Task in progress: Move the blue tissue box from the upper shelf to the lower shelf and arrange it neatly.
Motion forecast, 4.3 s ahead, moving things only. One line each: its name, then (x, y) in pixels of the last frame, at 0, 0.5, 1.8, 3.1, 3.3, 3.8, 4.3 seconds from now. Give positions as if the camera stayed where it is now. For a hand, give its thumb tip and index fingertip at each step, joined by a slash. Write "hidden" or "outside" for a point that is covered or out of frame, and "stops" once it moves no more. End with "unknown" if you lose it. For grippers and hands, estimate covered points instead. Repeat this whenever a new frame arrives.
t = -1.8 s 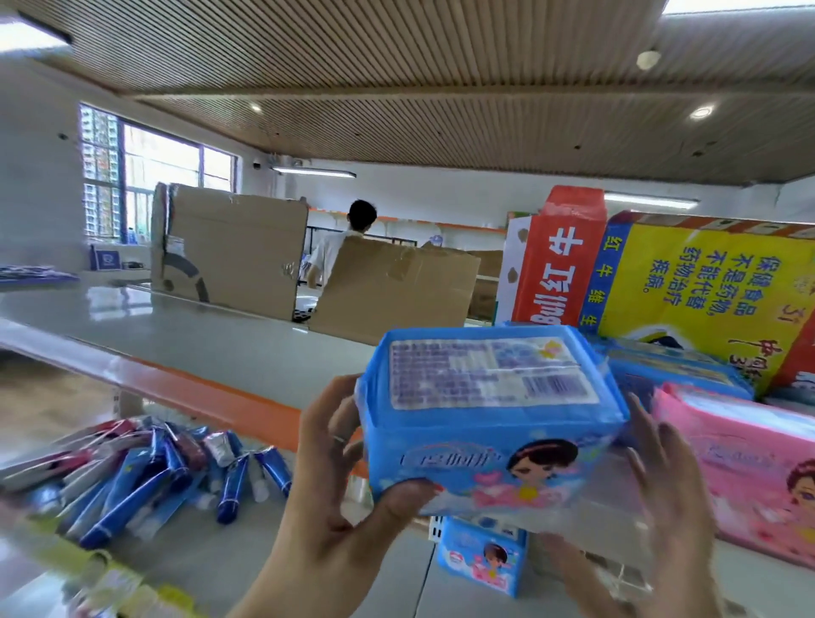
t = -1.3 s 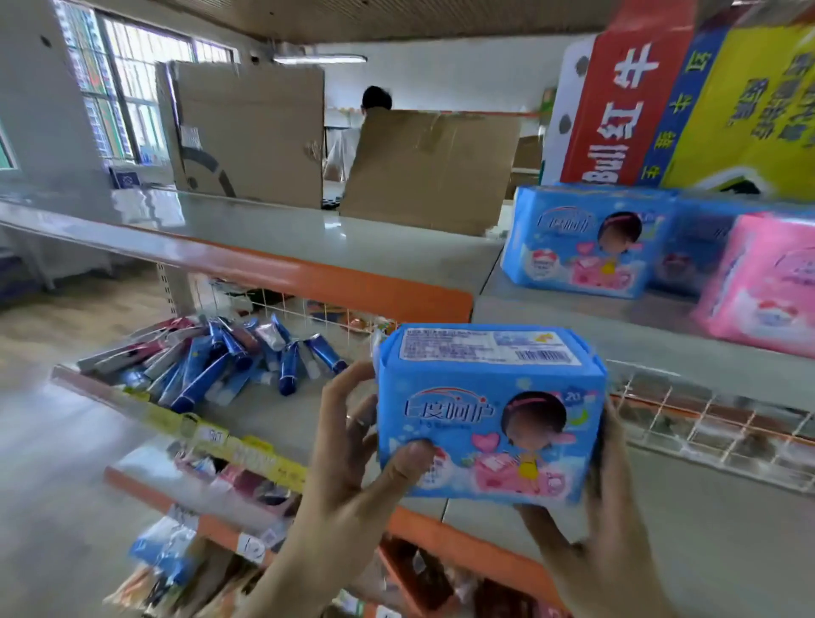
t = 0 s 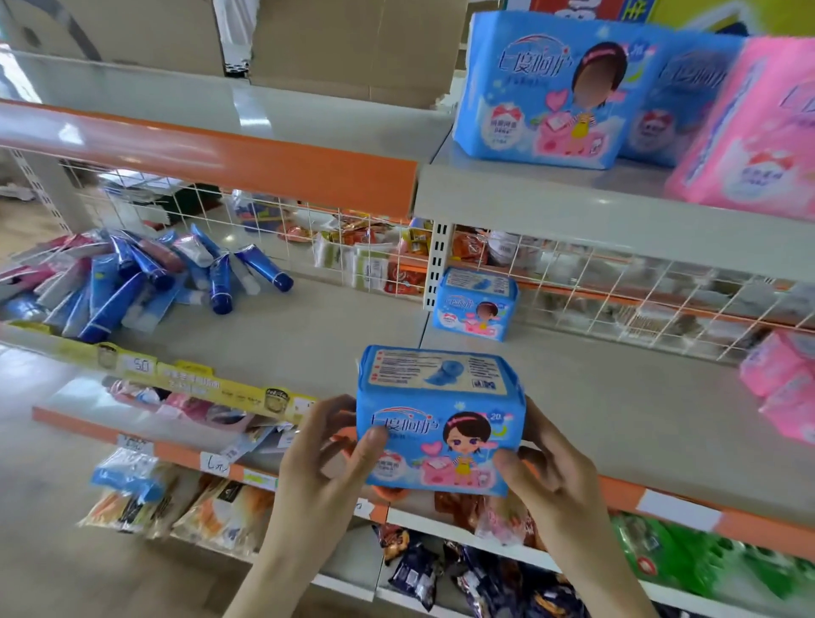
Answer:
blue tissue pack with cartoon girl: (439, 420) (516, 462) (721, 455) (593, 375) (585, 359) (551, 318) (553, 316)
left hand: (380, 437)/(370, 408) (462, 444)/(453, 444) (701, 495)/(690, 438) (549, 375)/(546, 364) (545, 361)/(533, 351) (453, 312)/(428, 291) (444, 327)/(448, 305)
right hand: (498, 461)/(506, 397) (568, 449)/(569, 502) (781, 508)/(753, 457) (605, 403)/(623, 390) (591, 398)/(644, 367) (561, 340)/(574, 328) (562, 337)/(574, 339)

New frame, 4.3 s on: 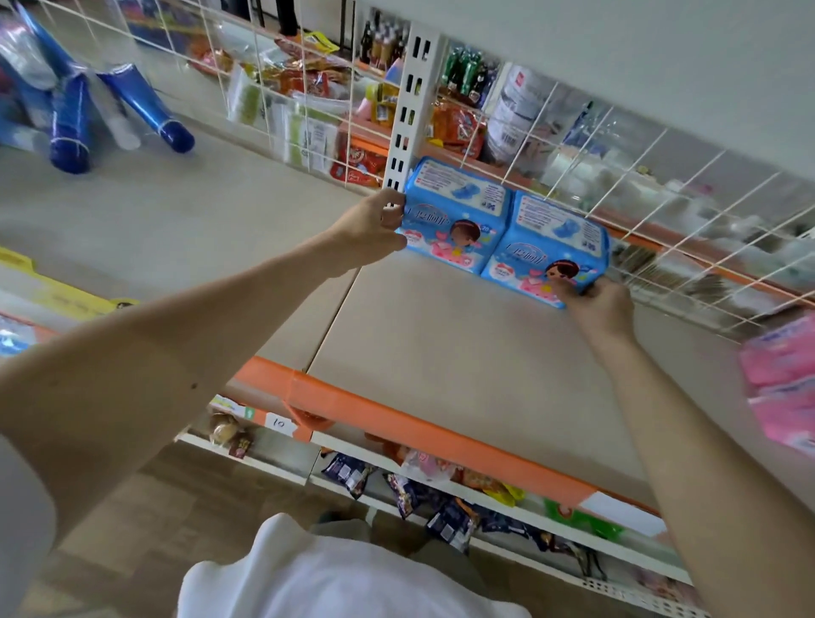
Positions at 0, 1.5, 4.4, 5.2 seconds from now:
left hand: (398, 244)/(408, 213) outside unknown
right hand: (551, 280)/(565, 283) outside unknown

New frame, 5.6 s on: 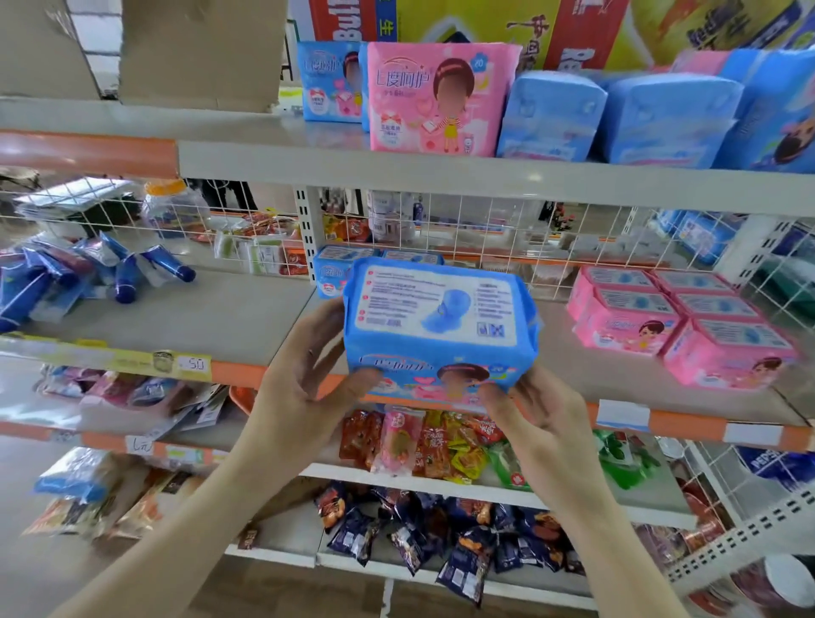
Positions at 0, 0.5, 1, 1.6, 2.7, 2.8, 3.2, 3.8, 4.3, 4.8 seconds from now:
blue tissue pack with cartoon girl: (439, 329) (407, 359) (341, 319) (313, 305) (340, 289) stops
left hand: (376, 367)/(348, 299) (355, 405)/(330, 337) (316, 352)/(304, 307) (290, 323)/(286, 291) (322, 304)/(311, 279) (324, 304)/(311, 283) (330, 303)/(314, 286) (321, 302)/(297, 287) (308, 336)/(304, 310) (367, 334)/(357, 297)
right hand: (483, 381)/(480, 337) (452, 405)/(464, 349) (369, 345)/(384, 308) (329, 327)/(341, 308) (354, 304)/(367, 291) (353, 304)/(367, 292) (357, 300)/(368, 293) (353, 302)/(381, 285) (326, 328)/(347, 306) (403, 326)/(416, 289)

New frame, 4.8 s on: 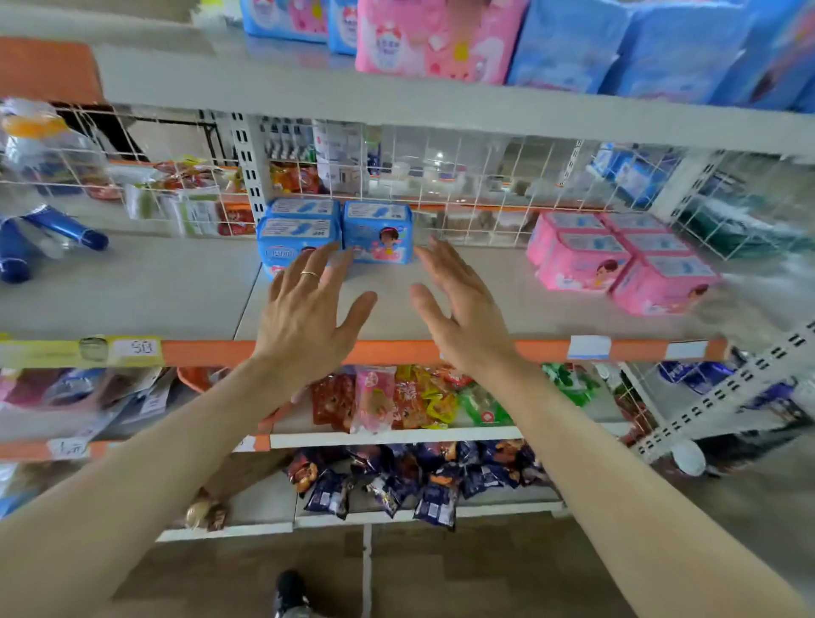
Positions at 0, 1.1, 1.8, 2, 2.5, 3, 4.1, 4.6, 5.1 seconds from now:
light blue tissue pack with red lettering: hidden hidden hidden hidden outside hidden outside outside (595, 238)
left hand: (370, 293)/(346, 254) outside outside outside outside outside outside outside (603, 163)/(543, 248)
right hand: (414, 281)/(417, 241) outside outside outside outside outside outside outside (678, 183)/(659, 253)

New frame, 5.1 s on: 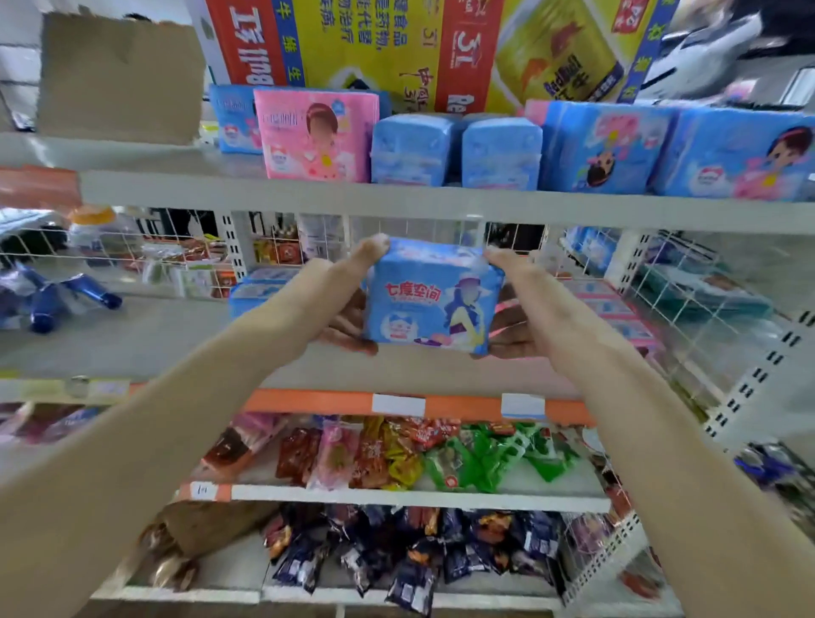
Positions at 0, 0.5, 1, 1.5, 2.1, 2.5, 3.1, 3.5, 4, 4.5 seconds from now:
light blue tissue pack with red lettering: (430, 296) (458, 326) (488, 328) (507, 326) (477, 309) (421, 317) (400, 320) (405, 316) (409, 305) (413, 299)
left hand: (393, 237)/(378, 303) (421, 279)/(413, 346) (447, 272)/(426, 362) (463, 261)/(448, 347) (450, 259)/(412, 287) (404, 338)/(383, 294) (379, 328)/(372, 309) (385, 324)/(381, 317) (393, 313)/(391, 305) (398, 305)/(391, 302)
right hand: (477, 251)/(476, 308) (523, 280)/(476, 329) (555, 281)/(555, 344) (571, 272)/(577, 324) (517, 274)/(527, 324) (447, 333)/(444, 325) (418, 339)/(416, 327) (423, 330)/(419, 321) (426, 314)/(425, 307) (427, 308)/(426, 302)

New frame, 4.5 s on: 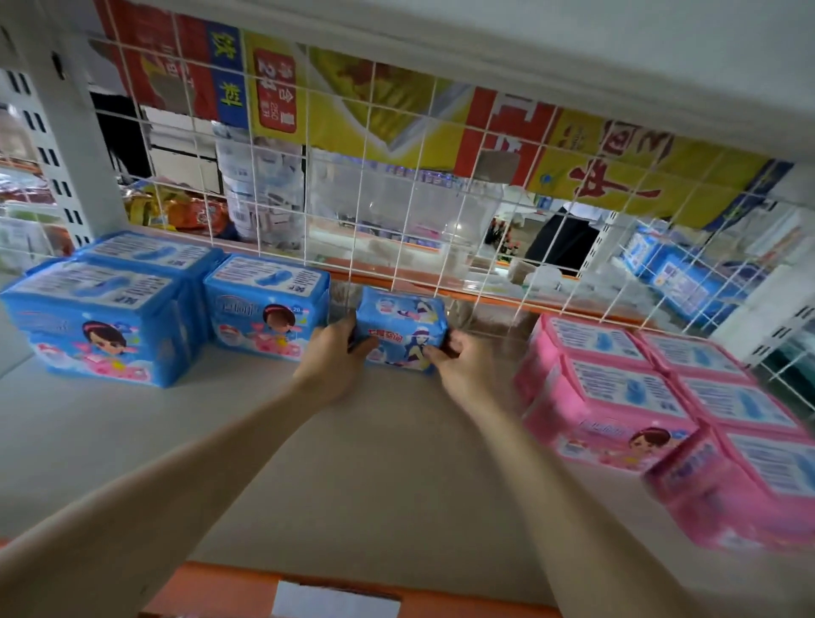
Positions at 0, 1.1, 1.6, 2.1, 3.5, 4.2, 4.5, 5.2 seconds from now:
left hand: (372, 339)/(363, 329) (351, 455)/(360, 383) unknown
right hand: (422, 350)/(423, 338) (394, 449)/(471, 351) unknown

